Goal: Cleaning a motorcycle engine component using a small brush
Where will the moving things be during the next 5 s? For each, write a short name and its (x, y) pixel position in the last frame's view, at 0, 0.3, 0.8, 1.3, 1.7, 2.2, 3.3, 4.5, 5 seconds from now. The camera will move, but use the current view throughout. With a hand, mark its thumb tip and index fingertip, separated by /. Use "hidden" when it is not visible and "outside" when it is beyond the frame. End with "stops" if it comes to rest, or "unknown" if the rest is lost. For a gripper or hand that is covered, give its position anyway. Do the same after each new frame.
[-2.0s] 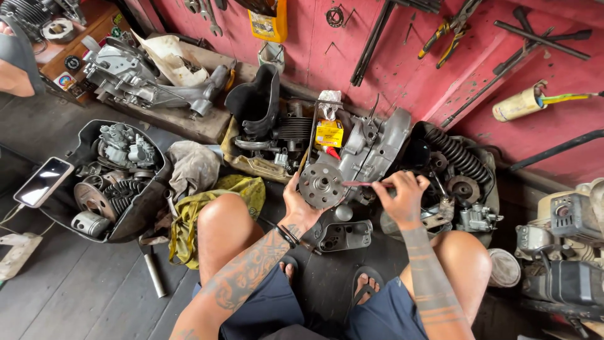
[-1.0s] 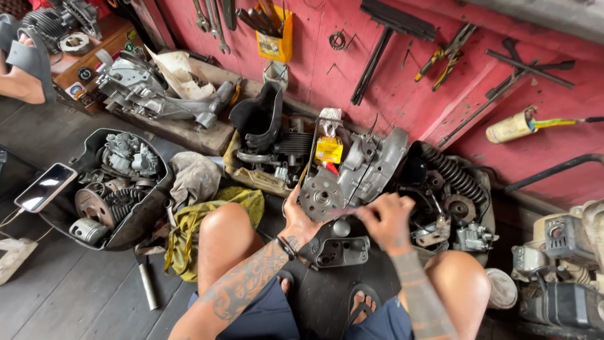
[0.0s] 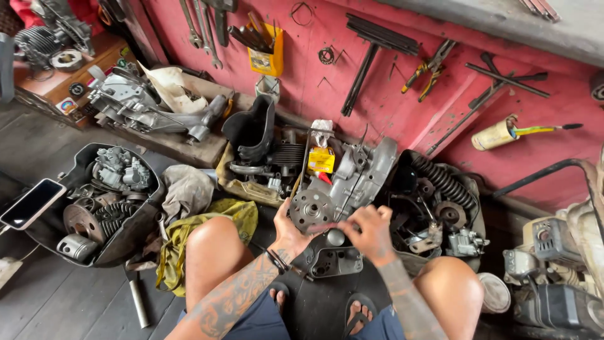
small red-handled brush: (330, 226) (330, 227) (332, 228) (355, 211) (332, 231) (355, 216) (347, 215) (354, 208) (337, 225)
left hand: (288, 199)/(307, 200) (288, 198)/(307, 200) (288, 196)/(306, 201) (294, 195)/(312, 199) (292, 197)/(309, 198) (298, 199)/(316, 200) (298, 199)/(317, 199) stops
right hand: (336, 224)/(350, 226) (339, 226)/(352, 227) (341, 226)/(354, 227) (366, 210)/(377, 212) (339, 228)/(351, 227) (362, 213)/(375, 215) (356, 213)/(367, 215) (365, 208)/(376, 211) (349, 221)/(360, 222)

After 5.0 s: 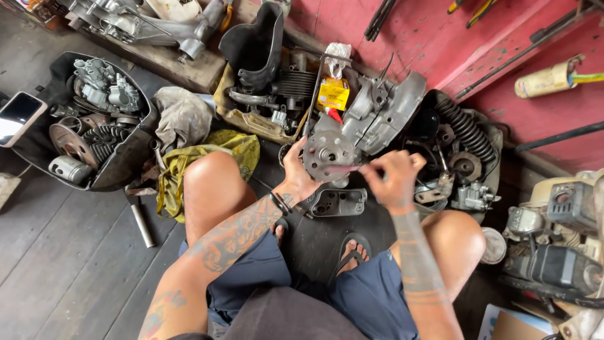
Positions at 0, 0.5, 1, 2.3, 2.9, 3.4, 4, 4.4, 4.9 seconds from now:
round perforated metal crankshaft web: (328, 156) (341, 174) (339, 179) (341, 179) (340, 178) (345, 173) (353, 179) (354, 177) (350, 173)
small red-handled brush: (347, 169) (355, 157) (347, 166) (362, 161) (359, 165) (370, 152) (367, 160) (356, 168) (357, 165)
left hand: (311, 135)/(325, 143) (327, 145)/(351, 155) (329, 152)/(351, 160) (333, 153)/(356, 165) (332, 152)/(356, 163) (331, 147)/(356, 159) (339, 149)/(363, 161) (337, 152)/(362, 163) (334, 147)/(360, 161)
right hand: (361, 166)/(373, 168) (368, 157)/(380, 158) (355, 165)/(367, 163) (366, 159)/(376, 160) (363, 163)/(374, 164) (383, 153)/(394, 155) (380, 157)/(392, 159) (369, 165)/(381, 164) (368, 164)/(380, 163)

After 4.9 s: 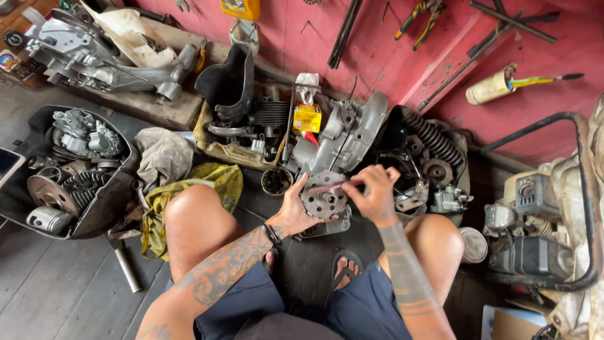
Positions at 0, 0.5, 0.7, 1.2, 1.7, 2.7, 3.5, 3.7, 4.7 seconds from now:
round perforated metal crankshaft web: (326, 195) (325, 197) (326, 201) (323, 200) (314, 201) (309, 190) (300, 173) (303, 173) (310, 191)
small red-handled brush: (332, 186) (347, 173) (342, 179) (326, 193) (328, 188) (339, 172) (328, 161) (335, 156) (337, 172)
left hand: (308, 172)/(334, 182) (310, 174)/(337, 184) (314, 174)/(342, 185) (307, 175)/(335, 185) (302, 178)/(327, 187) (292, 170)/(318, 172) (281, 159)/(305, 159) (282, 157)/(308, 157) (298, 169)/(321, 180)
right hand: (341, 184)/(353, 182) (359, 172)/(370, 172) (350, 177)/(362, 176) (339, 189)/(348, 187) (335, 187)/(346, 186) (346, 172)/(356, 173) (339, 172)/(341, 171) (346, 166)/(348, 166) (350, 173)/(351, 171)

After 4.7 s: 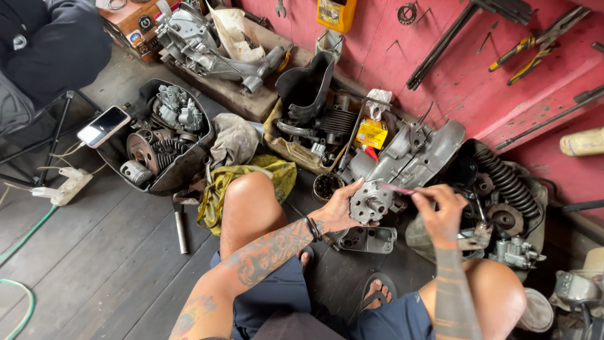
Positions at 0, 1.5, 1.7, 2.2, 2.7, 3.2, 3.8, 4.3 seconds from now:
round perforated metal crankshaft web: (370, 202) (374, 213) (376, 213) (377, 211) (371, 206) (372, 210) (378, 215) (369, 210)
small red-handled brush: (401, 190) (391, 199) (404, 194) (410, 193) (402, 192) (386, 201) (400, 191) (386, 200)
left hand: (364, 179)/(383, 194) (372, 189)/(386, 203) (373, 190)/(386, 204) (373, 188)/(387, 203) (366, 185)/(382, 198) (368, 185)/(386, 200) (376, 190)/(394, 206) (365, 185)/(383, 199)
right hand: (414, 194)/(416, 192) (404, 201)/(407, 198) (419, 197)/(420, 195) (425, 196)/(428, 195) (415, 196)/(418, 197) (397, 202)/(400, 203) (415, 194)/(416, 194) (399, 202)/(401, 204)

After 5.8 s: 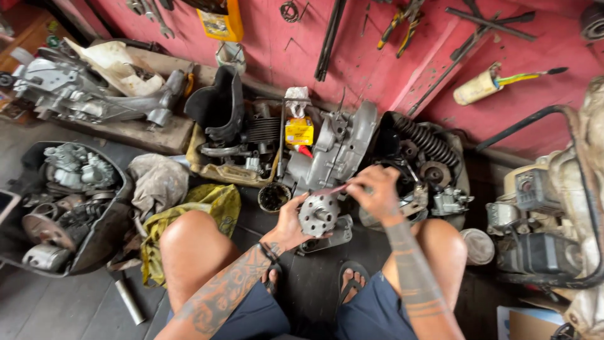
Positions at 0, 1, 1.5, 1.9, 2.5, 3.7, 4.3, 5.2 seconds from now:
round perforated metal crankshaft web: (319, 213) (293, 188) (279, 180) (276, 179) (276, 181) (301, 199) (293, 188) (285, 194)
small red-handled brush: (335, 189) (322, 185) (301, 197) (302, 196) (314, 185) (327, 188) (321, 180) (332, 216)
left hand: (308, 193)/(329, 199) (268, 175)/(289, 167) (255, 178)/(273, 170) (249, 175)/(270, 165) (246, 177)/(268, 167) (283, 179)/(308, 181) (273, 176)/(293, 174) (253, 184)/(279, 172)
right hand: (346, 187)/(349, 185) (334, 189)/(334, 190) (312, 202)/(314, 205) (314, 201)/(316, 205) (329, 190)/(331, 195) (332, 191)/(333, 193) (332, 194)/(329, 191) (368, 212)/(351, 214)

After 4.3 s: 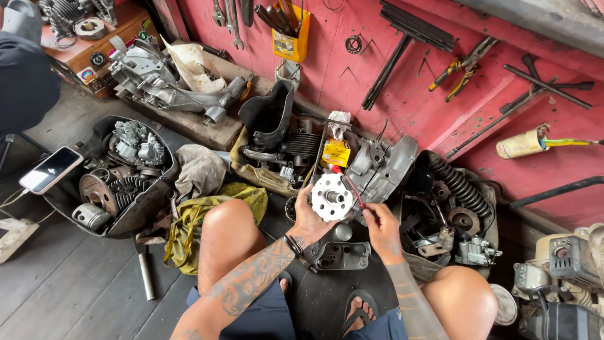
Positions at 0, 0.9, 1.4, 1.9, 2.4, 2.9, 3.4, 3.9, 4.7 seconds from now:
round perforated metal crankshaft web: (332, 196) (325, 200) (299, 193) (306, 189) (312, 191) (311, 193) (314, 194) (313, 190) (322, 200)
small red-handled brush: (357, 195) (362, 232) (338, 223) (338, 224) (341, 227) (338, 232) (341, 231) (339, 229) (338, 244)
left hand: (316, 181)/(334, 183) (299, 184)/(321, 180) (274, 188)/(292, 179) (282, 182)/(302, 175) (289, 183)/(306, 176) (288, 184)/(306, 178) (291, 178)/(307, 178) (291, 175)/(307, 175) (303, 185)/(318, 182)
right hand: (365, 211)/(362, 208) (397, 236)/(379, 235) (264, 287)/(260, 291) (270, 278)/(276, 279) (293, 242)/(266, 261) (272, 262)/(259, 274) (277, 247)/(261, 261) (290, 281)/(286, 284) (336, 230)/(334, 221)

